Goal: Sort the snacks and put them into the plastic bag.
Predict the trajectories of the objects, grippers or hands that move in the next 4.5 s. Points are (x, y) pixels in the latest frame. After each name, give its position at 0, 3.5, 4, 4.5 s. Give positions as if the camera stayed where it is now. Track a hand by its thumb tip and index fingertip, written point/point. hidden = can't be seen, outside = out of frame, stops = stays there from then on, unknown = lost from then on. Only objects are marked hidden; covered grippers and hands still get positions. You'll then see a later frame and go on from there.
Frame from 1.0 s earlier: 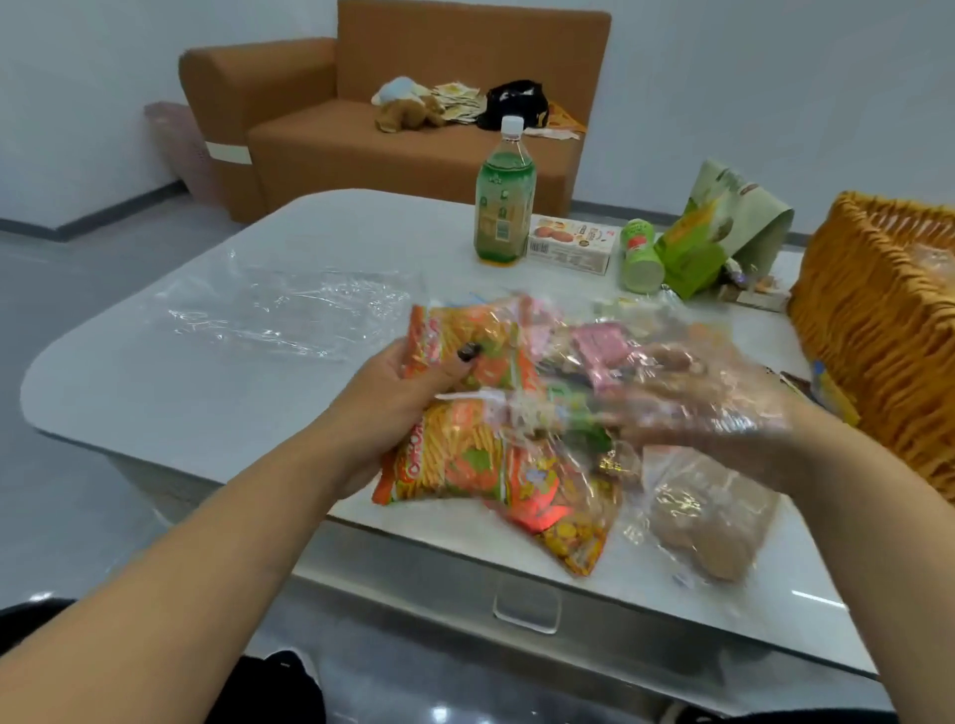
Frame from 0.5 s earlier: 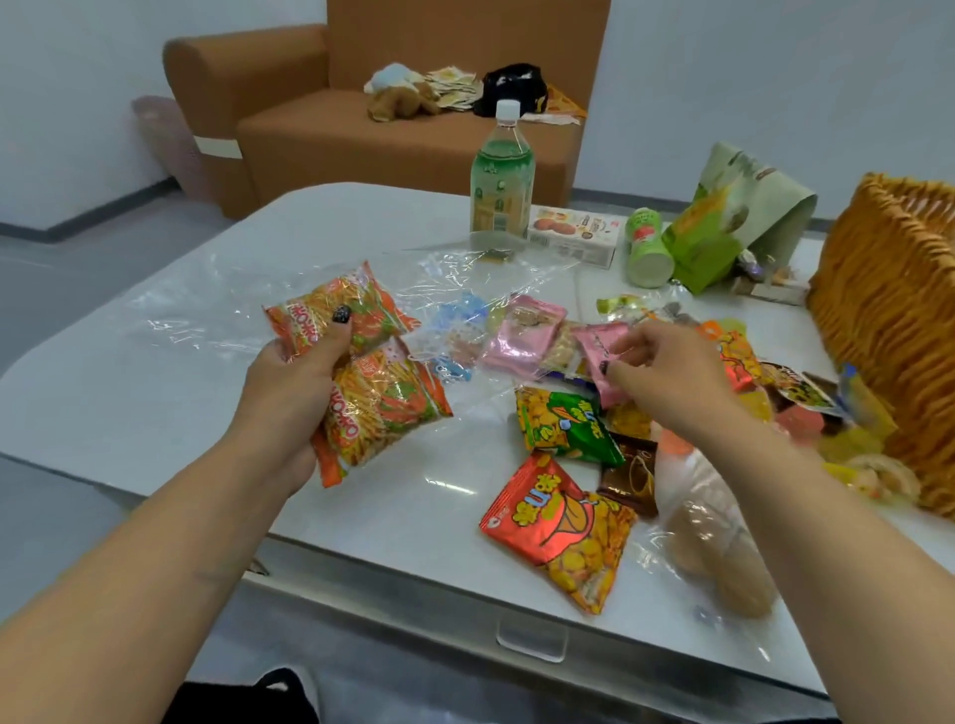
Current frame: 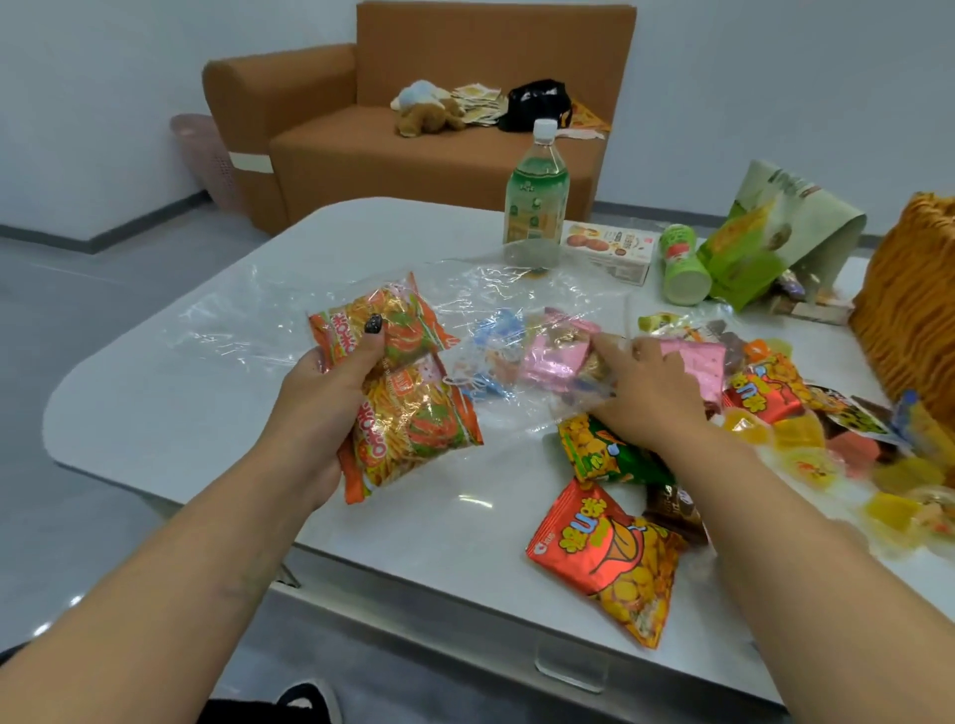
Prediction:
clear plastic bag with orange snack packets: (448, 358) (640, 577) (520, 438) (431, 381)
yellow and purple snack packet: hidden (545, 514) (452, 426) (379, 377)
left hand: (383, 327)/(383, 332) (568, 474)/(560, 482) (455, 388)/(467, 410) (380, 345)/(384, 374)

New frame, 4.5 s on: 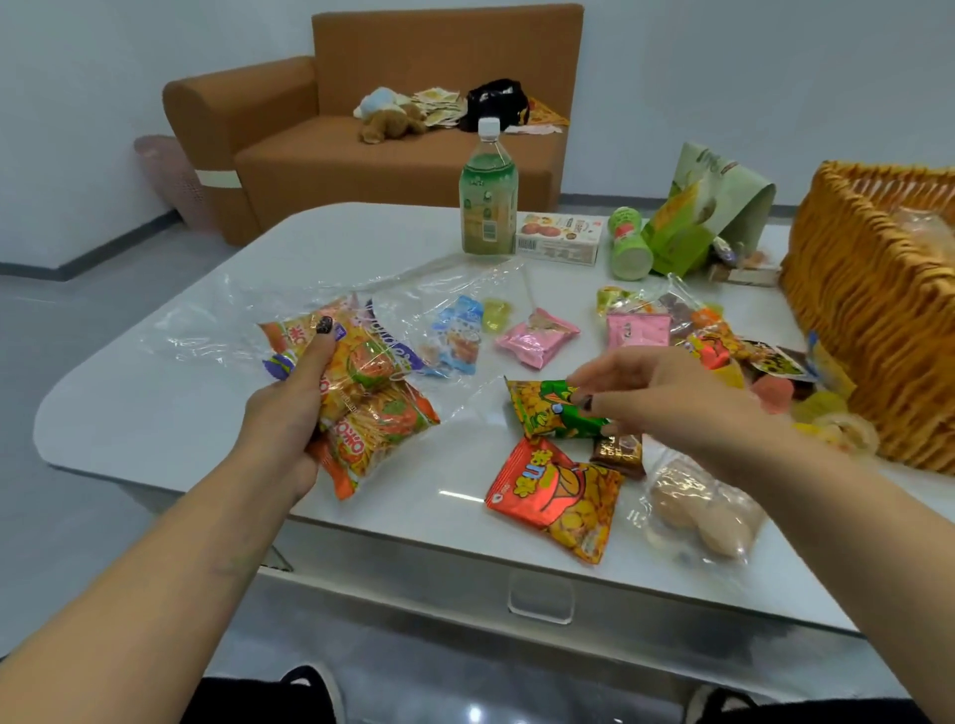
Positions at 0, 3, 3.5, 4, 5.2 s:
clear plastic bag with orange snack packets: (391, 358) (546, 404) (528, 367) (541, 383) (465, 299)
yellow and purple snack packet: (343, 358) (460, 409) (449, 383) (455, 394) (416, 319)
green snack packet: (555, 409) (581, 437) (570, 424) (560, 413) (515, 321)
left hand: (341, 328)/(349, 356) (459, 373)/(463, 375) (449, 345)/(449, 342) (458, 357)/(457, 343) (397, 280)/(420, 296)

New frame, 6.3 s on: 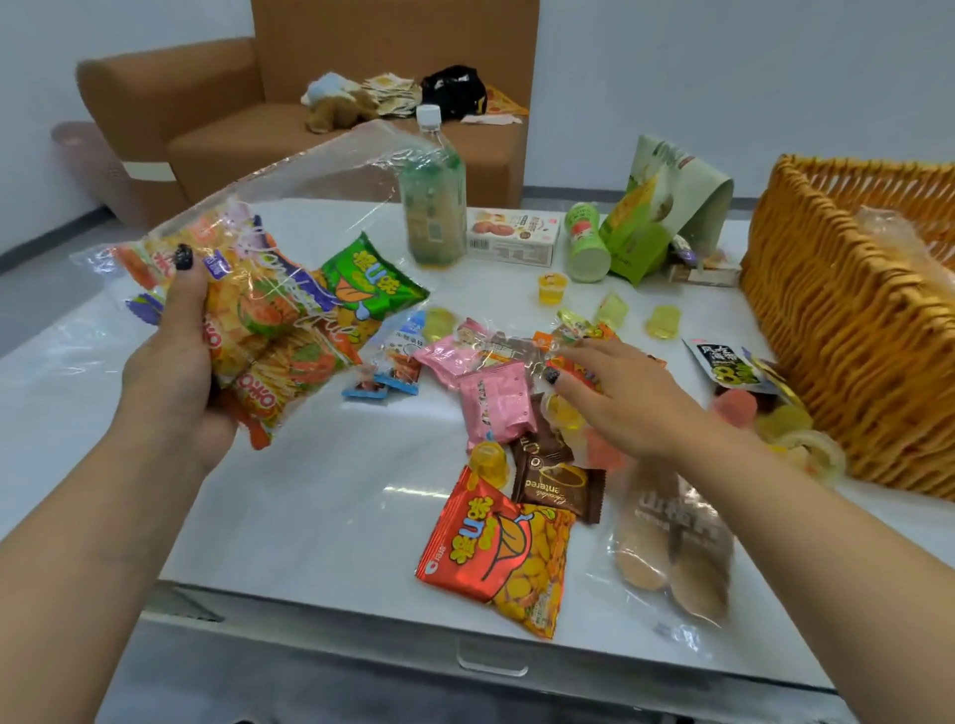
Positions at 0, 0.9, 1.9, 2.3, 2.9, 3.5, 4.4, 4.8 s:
clear plastic bag with orange snack packets: (291, 276) (344, 339) (474, 459) (435, 492) (386, 452) (460, 364) (350, 297) (367, 287)
yellow and purple snack packet: (239, 296) (289, 344) (378, 460) (321, 478) (289, 459) (387, 381) (286, 337) (297, 331)
green snack packet: (363, 288) (422, 348) (523, 487) (494, 486) (447, 484) (508, 324) (402, 284) (416, 279)
brown chocolate packet: (560, 487) (560, 487) (560, 487) (560, 487) (560, 487) (560, 487) (560, 487) (542, 467)
red and orange snack packet: (575, 358) (615, 379) stops
left hand: (199, 249)/(246, 273) (261, 307)/(303, 329) (374, 400)/(407, 416) (289, 467)/(375, 436) (251, 433)/(339, 398) (355, 353)/(416, 341) (245, 317)/(307, 302) (254, 311)/(316, 297)
right hand: (549, 371)/(554, 346) (482, 555)/(517, 446) (570, 522)/(574, 512) unknown

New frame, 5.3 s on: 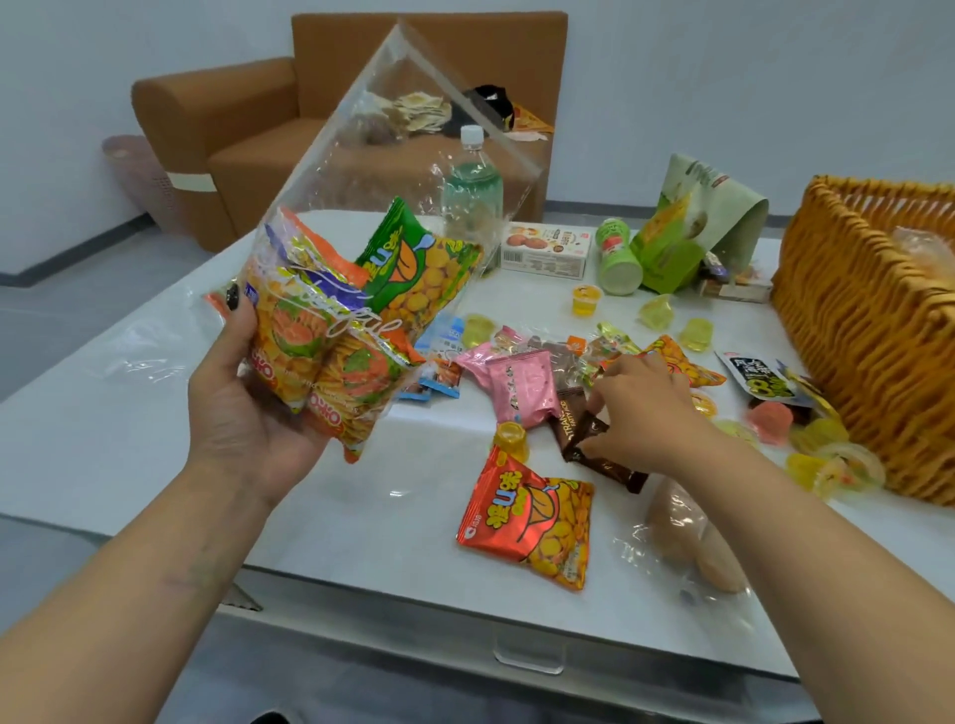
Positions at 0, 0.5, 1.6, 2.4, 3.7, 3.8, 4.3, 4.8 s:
clear plastic bag with orange snack packets: (366, 269) (384, 277) (473, 359) (511, 379) (554, 431) (556, 424) (543, 410) (577, 412)
yellow and purple snack packet: (298, 313) (312, 325) (404, 393) (433, 403) (480, 429) (485, 423) (481, 417) (513, 416)
green snack packet: (415, 269) (443, 284) (530, 375) (560, 399) (609, 451) (610, 444) (603, 429) (633, 437)
brown chocolate packet: (615, 460) (695, 300) (641, 326) (628, 297) (593, 383) (596, 378) (590, 364) (619, 372)
yellow and blue snack packet: hidden hidden hidden hidden hidden hidden (734, 404) (671, 460)
left hand: (261, 298)/(320, 285) (274, 303)/(337, 279) (391, 357)/(421, 336) (411, 372)/(451, 354) (457, 394)/(498, 384) (463, 389)/(501, 380) (460, 377)/(500, 373) (491, 383)/(530, 373)
right hand: (575, 438)/(587, 406) (712, 271)/(713, 257) (613, 285)/(642, 293) (695, 288)/(710, 288) (770, 421)/(795, 371) (769, 430)/(793, 401) (752, 398)/(746, 402) (770, 417)/(793, 418)

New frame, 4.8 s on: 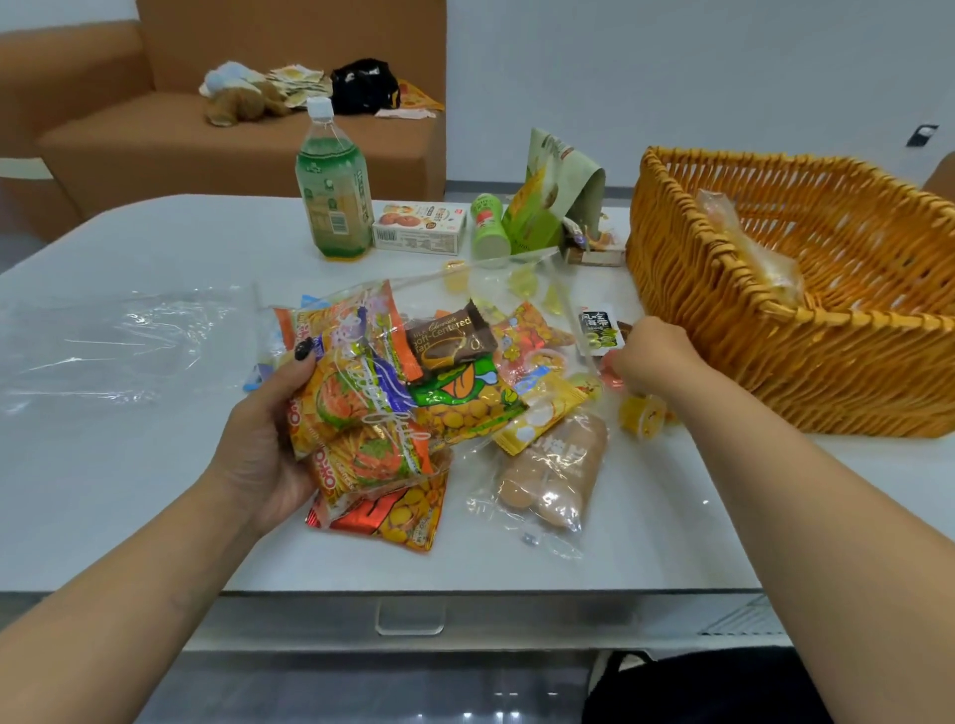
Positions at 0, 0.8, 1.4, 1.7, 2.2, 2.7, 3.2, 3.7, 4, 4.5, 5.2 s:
clear plastic bag with orange snack packets: (410, 381) (374, 358) (317, 363) (327, 421) (307, 421) (195, 365) (210, 380) (251, 403) (288, 419) (255, 469) (240, 485)
yellow and purple snack packet: (343, 391) (305, 370) (240, 381) (238, 435) (215, 434) (128, 389) (127, 399) (173, 415) (207, 421) (173, 459) (156, 476)
green snack packet: (466, 399) (431, 371) (386, 376) (394, 464) (351, 409) (249, 351) (247, 376) (288, 397) (329, 408) (334, 513) (311, 513)
brown chocolate packet: (449, 337) (411, 312) (360, 309) (355, 329) (348, 364) (239, 316) (250, 331) (292, 353) (339, 371) (297, 431) (278, 444)
brown chocolate packet: hidden (598, 328) (498, 273) (400, 376) (378, 441) (280, 369) (284, 395) (320, 420) (359, 439) (308, 484) (283, 499)
brown chocolate packet: (443, 406) (443, 406) (443, 406) (443, 406) (443, 406) (443, 406) (425, 400) (438, 280) (355, 315) (284, 387) (246, 406)
clear packet of brown snacks: hidden hidden hidden hidden hidden (422, 338) hidden hidden hidden hidden (403, 334)
left hand: (317, 361)/(358, 346) (276, 339)/(317, 323) (207, 345)/(251, 328) (198, 417)/(282, 370) (204, 401)/(243, 383) (96, 357)/(139, 341) (94, 366)/(139, 347) (142, 378)/(194, 363) (177, 384)/(226, 367) (161, 422)/(219, 427) (115, 425)/(193, 445)
right hand: (612, 368)/(629, 366) (592, 347)/(628, 322) (519, 260)/(512, 264) (436, 374)/(445, 379) (427, 417)/(428, 437) (464, 318)/(461, 322) (409, 402)/(416, 375) (475, 275)/(472, 269) (412, 325)/(406, 327) (350, 396)/(360, 408) (413, 364)/(409, 317)

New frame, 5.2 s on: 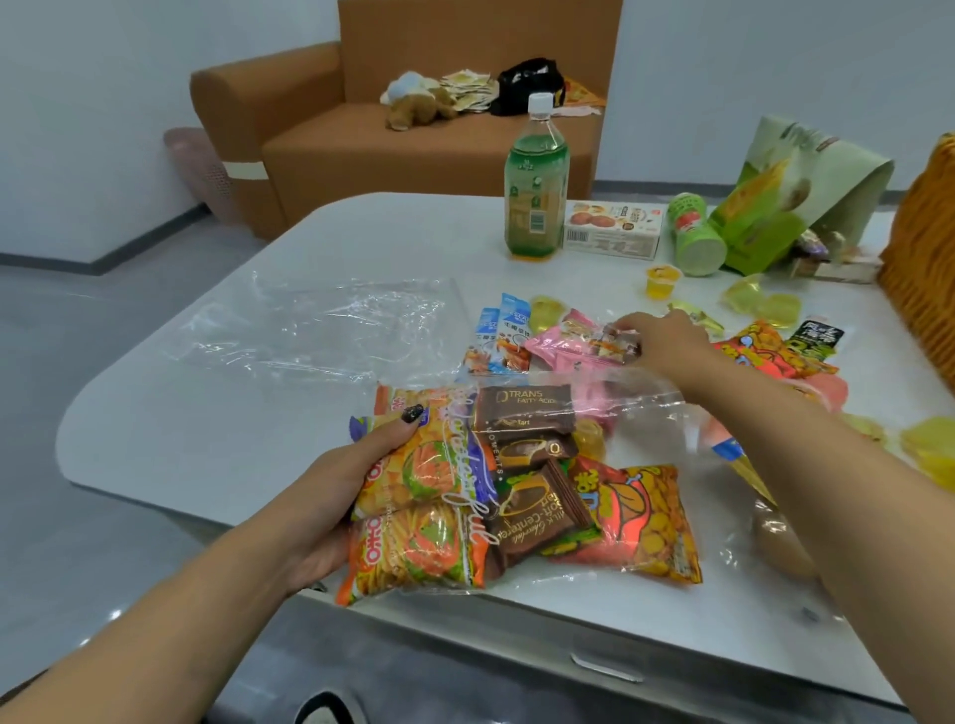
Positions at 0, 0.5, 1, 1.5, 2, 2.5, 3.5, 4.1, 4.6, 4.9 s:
clear plastic bag with orange snack packets: (492, 485) (485, 488) (490, 484) (418, 444) (402, 439) (438, 422) (591, 433) (548, 365) (448, 363) (475, 403)
yellow and purple snack packet: (421, 463) (421, 465) (425, 461) (350, 433) (338, 429) (374, 415) hidden hidden hidden hidden
green snack packet: (564, 530) (561, 539) (574, 533) (507, 481) (495, 476) (537, 453) (637, 413) (531, 390) (437, 323) (470, 358)
brown chocolate packet: (530, 449) (534, 454) (540, 449) (458, 418) (446, 411) (476, 390) hidden hidden hidden hidden
brown chocolate packet: (534, 509) (534, 518) (538, 513) (469, 456) (457, 451) (490, 432) hidden hidden hidden hidden
brown chocolate packet: (525, 409) (530, 412) (535, 409) (468, 393) (456, 386) (491, 362) hidden hidden hidden hidden
pink snack packet: (589, 385) (589, 385) (589, 385) (575, 387) (659, 342) (620, 389) hidden hidden (654, 385) (654, 385)
red snack packet: (630, 518) (630, 518) (630, 518) (630, 518) (630, 518) (630, 518) (630, 518) (630, 518) (611, 486) (642, 450)
clear packet of brown snacks: (619, 343) (656, 338) (704, 330) (762, 320) stops
left hand: (424, 414)/(429, 433) (406, 440)/(432, 433) (422, 428)/(460, 439) (331, 414)/(363, 383) (321, 400)/(357, 392) (350, 386)/(388, 365) (526, 395)/(531, 419) (529, 422)/(522, 325) (397, 349)/(426, 311) (418, 372)/(447, 334)
right hand: (617, 376)/(612, 323) (656, 337)/(667, 326) (712, 316)/(739, 256) (549, 430)/(552, 395) (682, 332)/(667, 325) (628, 392)/(610, 377) (736, 383)/(767, 390) (598, 419)/(615, 335) (580, 542)/(583, 481) (621, 494)/(611, 406)

